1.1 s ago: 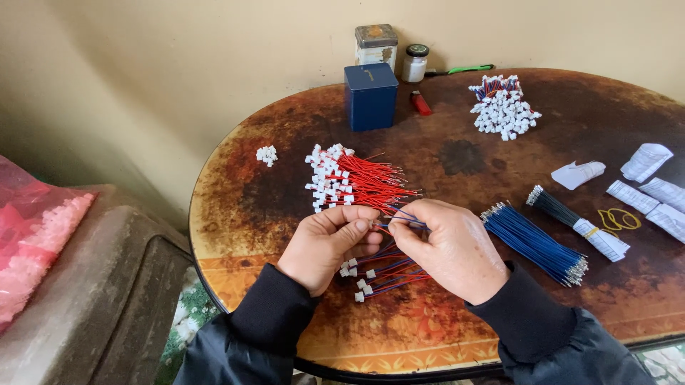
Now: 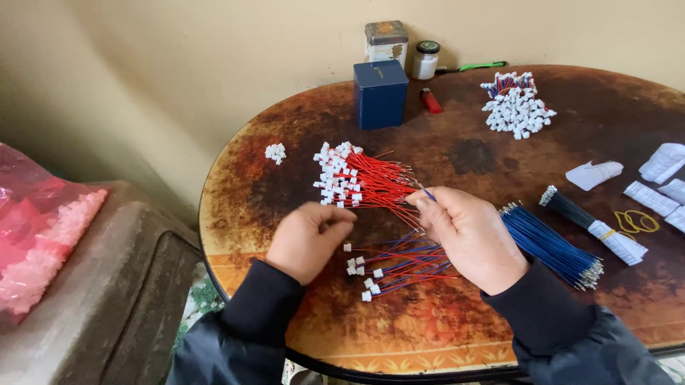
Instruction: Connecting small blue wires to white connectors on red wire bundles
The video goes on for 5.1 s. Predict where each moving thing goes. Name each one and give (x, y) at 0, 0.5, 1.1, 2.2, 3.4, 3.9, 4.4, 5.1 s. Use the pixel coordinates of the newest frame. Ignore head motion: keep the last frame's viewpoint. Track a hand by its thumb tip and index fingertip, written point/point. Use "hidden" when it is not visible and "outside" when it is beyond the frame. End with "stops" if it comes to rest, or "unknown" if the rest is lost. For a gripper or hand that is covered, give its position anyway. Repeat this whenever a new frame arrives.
small bunch of blue wires: (430, 196) (408, 202) (402, 210) (412, 222) (423, 224) (425, 225) (414, 228) (410, 203)
red wire with white connector: hidden hidden hidden (392, 226) (395, 229) (397, 229) (397, 231) (390, 242)
left hand: (347, 228)/(352, 221) (344, 192)/(341, 189) (349, 187)/(344, 188) (381, 219)/(387, 222) (378, 224)/(387, 218) (378, 224)/(387, 219) (383, 227)/(390, 223) (349, 171)/(357, 167)
right hand: (423, 197)/(415, 214) (412, 205)/(408, 210) (404, 216)/(410, 227) (401, 222)/(395, 219) (406, 222)/(403, 222) (406, 226)/(404, 226) (398, 229)/(395, 230) (416, 213)/(410, 200)

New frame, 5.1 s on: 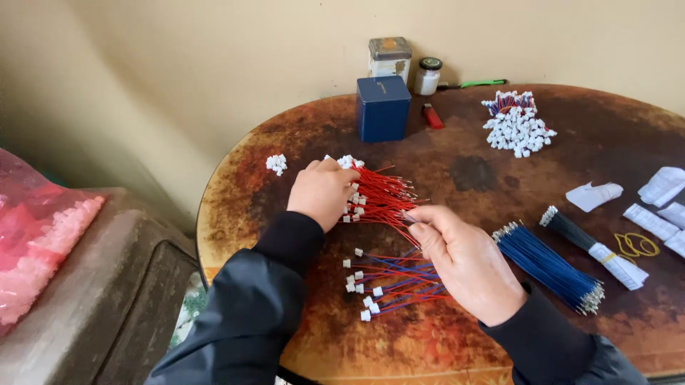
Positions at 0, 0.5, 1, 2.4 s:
small bunch of blue wires: (411, 219) (404, 228) (405, 232) (415, 245)
left hand: (350, 184)/(357, 179) (350, 190)/(348, 189) (350, 187)/(348, 194) (378, 252)/(378, 238)
right hand: (417, 231)/(411, 216) (412, 232)/(417, 239) (410, 234)/(416, 242) (405, 243)/(404, 249)

